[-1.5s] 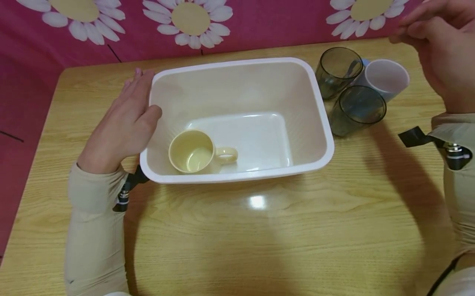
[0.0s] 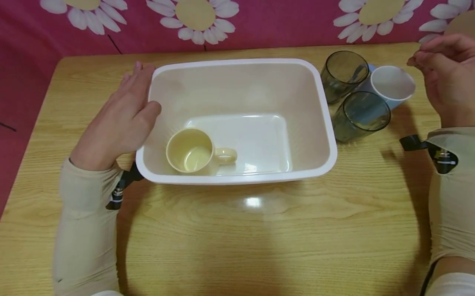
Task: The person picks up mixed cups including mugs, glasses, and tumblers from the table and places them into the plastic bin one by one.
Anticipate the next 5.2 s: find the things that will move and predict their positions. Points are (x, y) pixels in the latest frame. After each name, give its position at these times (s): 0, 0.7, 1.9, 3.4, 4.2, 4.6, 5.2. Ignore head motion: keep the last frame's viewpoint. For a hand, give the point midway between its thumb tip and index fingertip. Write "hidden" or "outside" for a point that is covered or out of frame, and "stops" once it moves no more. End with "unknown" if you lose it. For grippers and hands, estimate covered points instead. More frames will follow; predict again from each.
right hand: (413, 54) (411, 58) (413, 50) (382, 53) (377, 60) (370, 64) (371, 66)

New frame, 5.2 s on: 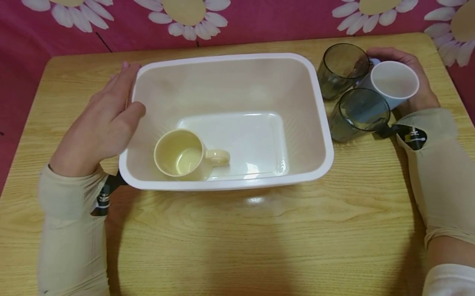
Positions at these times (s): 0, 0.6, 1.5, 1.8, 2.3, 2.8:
right hand: (373, 59) (370, 65) (377, 67) (382, 67) unknown

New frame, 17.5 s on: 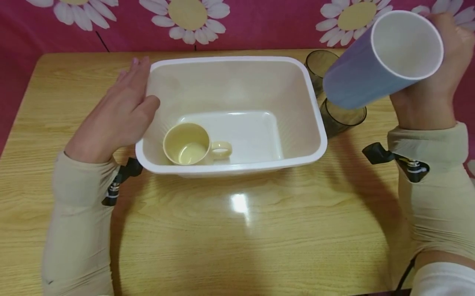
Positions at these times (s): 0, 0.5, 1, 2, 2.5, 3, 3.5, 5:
blue mug with white interior: hidden hidden (338, 77) (291, 100) (272, 110) (257, 120) (249, 129) hidden

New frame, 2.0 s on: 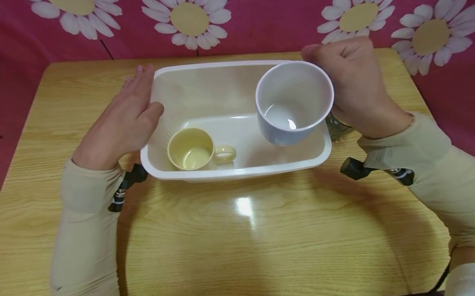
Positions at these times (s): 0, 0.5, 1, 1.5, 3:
blue mug with white interior: (293, 103) (274, 114) (260, 123) (251, 132) hidden
right hand: (304, 73) (290, 87) (273, 96) (274, 103) unknown

